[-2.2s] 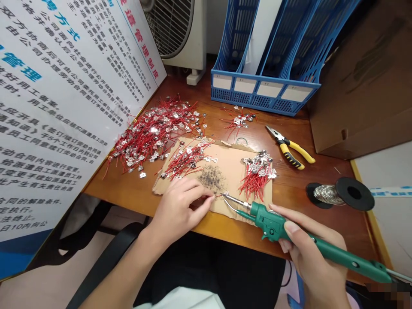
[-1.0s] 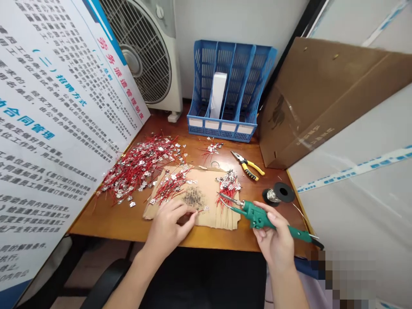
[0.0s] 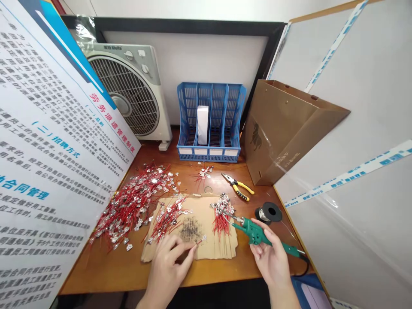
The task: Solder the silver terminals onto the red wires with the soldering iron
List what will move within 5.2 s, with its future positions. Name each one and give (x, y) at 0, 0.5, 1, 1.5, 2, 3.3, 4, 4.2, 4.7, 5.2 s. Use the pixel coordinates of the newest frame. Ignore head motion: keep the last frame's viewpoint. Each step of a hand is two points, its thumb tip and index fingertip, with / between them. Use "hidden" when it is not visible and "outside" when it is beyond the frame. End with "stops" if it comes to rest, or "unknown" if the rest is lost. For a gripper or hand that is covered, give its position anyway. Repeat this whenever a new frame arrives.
red wire with silver terminal: (198, 243) (199, 242) (219, 223) hidden hidden hidden hidden hidden hidden hidden
red wire with silver terminal: hidden hidden hidden hidden (166, 206) (201, 241) (196, 241) (195, 240) (215, 217) hidden
left hand: (193, 244)/(195, 247) (194, 244)/(197, 244) (219, 224)/(218, 217) (174, 216)/(172, 216) (167, 209)/(165, 211) (198, 242)/(196, 248) (190, 244)/(191, 246) (189, 242)/(190, 248) (209, 221)/(210, 221) (178, 202)/(176, 207)
right hand: (263, 228)/(254, 221) (270, 222)/(258, 217) (273, 222)/(261, 215) (270, 225)/(262, 217) (269, 223)/(260, 215) (269, 223)/(259, 215) (269, 224)/(259, 216) (269, 223)/(259, 215) (274, 224)/(266, 223) (270, 224)/(260, 215)

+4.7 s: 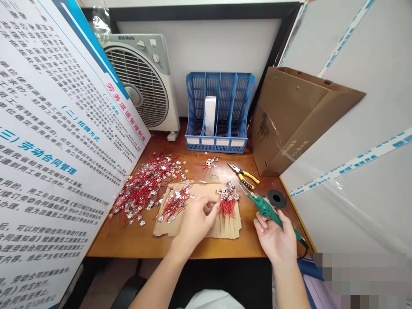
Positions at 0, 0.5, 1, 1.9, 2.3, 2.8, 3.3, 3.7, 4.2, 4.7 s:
green soldering iron: (271, 214) (266, 212) (267, 212) (267, 212) (267, 212) (268, 213) (258, 230) (251, 231) stops
red wire with silver terminal: hidden (186, 185) (186, 174) (186, 212) (190, 218) (197, 224) (200, 220) stops
left hand: (214, 204)/(215, 204) (186, 186)/(183, 191) (186, 176)/(184, 183) (194, 205)/(186, 209) (191, 220)/(190, 220) (193, 224)/(195, 226) stops
right hand: (277, 207)/(269, 207) (272, 207)/(263, 201) (272, 207)/(264, 202) (272, 206)/(263, 200) (272, 206)/(262, 200) (273, 207)/(262, 200) (252, 222)/(246, 213) (244, 225)/(238, 218) stops

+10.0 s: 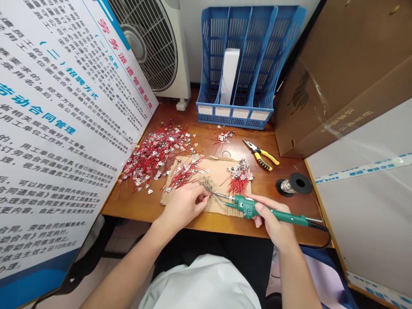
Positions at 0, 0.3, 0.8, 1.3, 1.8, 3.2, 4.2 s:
green soldering iron: (261, 210) (268, 208) (281, 204) (280, 203) (280, 204) (291, 202) (286, 199)
red wire with silver terminal: (210, 196) (211, 195) (211, 195) (210, 195) (209, 195) (235, 179) hidden
left hand: (202, 198)/(205, 201) (201, 198)/(205, 201) (201, 198)/(204, 201) (201, 198)/(204, 201) (200, 198)/(203, 201) (231, 182)/(233, 178) (179, 162)/(182, 166)
right hand: (254, 202)/(246, 195) (261, 199)/(252, 192) (281, 196)/(269, 189) (281, 195)/(267, 190) (279, 195)/(268, 189) (308, 193)/(286, 190) (297, 191)/(281, 187)

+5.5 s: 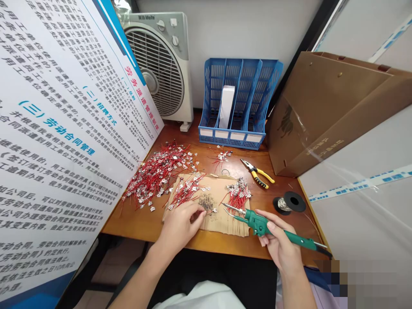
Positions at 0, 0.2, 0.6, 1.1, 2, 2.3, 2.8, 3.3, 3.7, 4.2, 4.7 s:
green soldering iron: (270, 228) (266, 228) (263, 227) (263, 228) (260, 229) (260, 228) (261, 228) (262, 227) (262, 228) (261, 230) (260, 231)
right hand: (265, 219)/(256, 211) (260, 221)/(253, 213) (256, 221)/(248, 213) (256, 221)/(248, 213) (253, 222)/(246, 215) (253, 221)/(245, 214) (253, 220)/(246, 215) (253, 218)/(245, 214) (253, 218)/(246, 213) (254, 222)/(245, 215) (254, 223)/(245, 216)

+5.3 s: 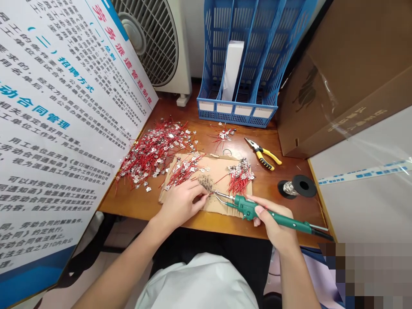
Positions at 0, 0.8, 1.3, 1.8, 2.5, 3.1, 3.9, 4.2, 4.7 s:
green soldering iron: (261, 213) (261, 211) (262, 210) (262, 211) (262, 211) (276, 206) (282, 203) stops
right hand: (255, 205)/(245, 197) (254, 204)/(245, 196) (254, 203)/(245, 196) (255, 204)/(246, 196) (255, 205)/(246, 196) (270, 197)/(261, 190) (280, 193)/(269, 186) stops

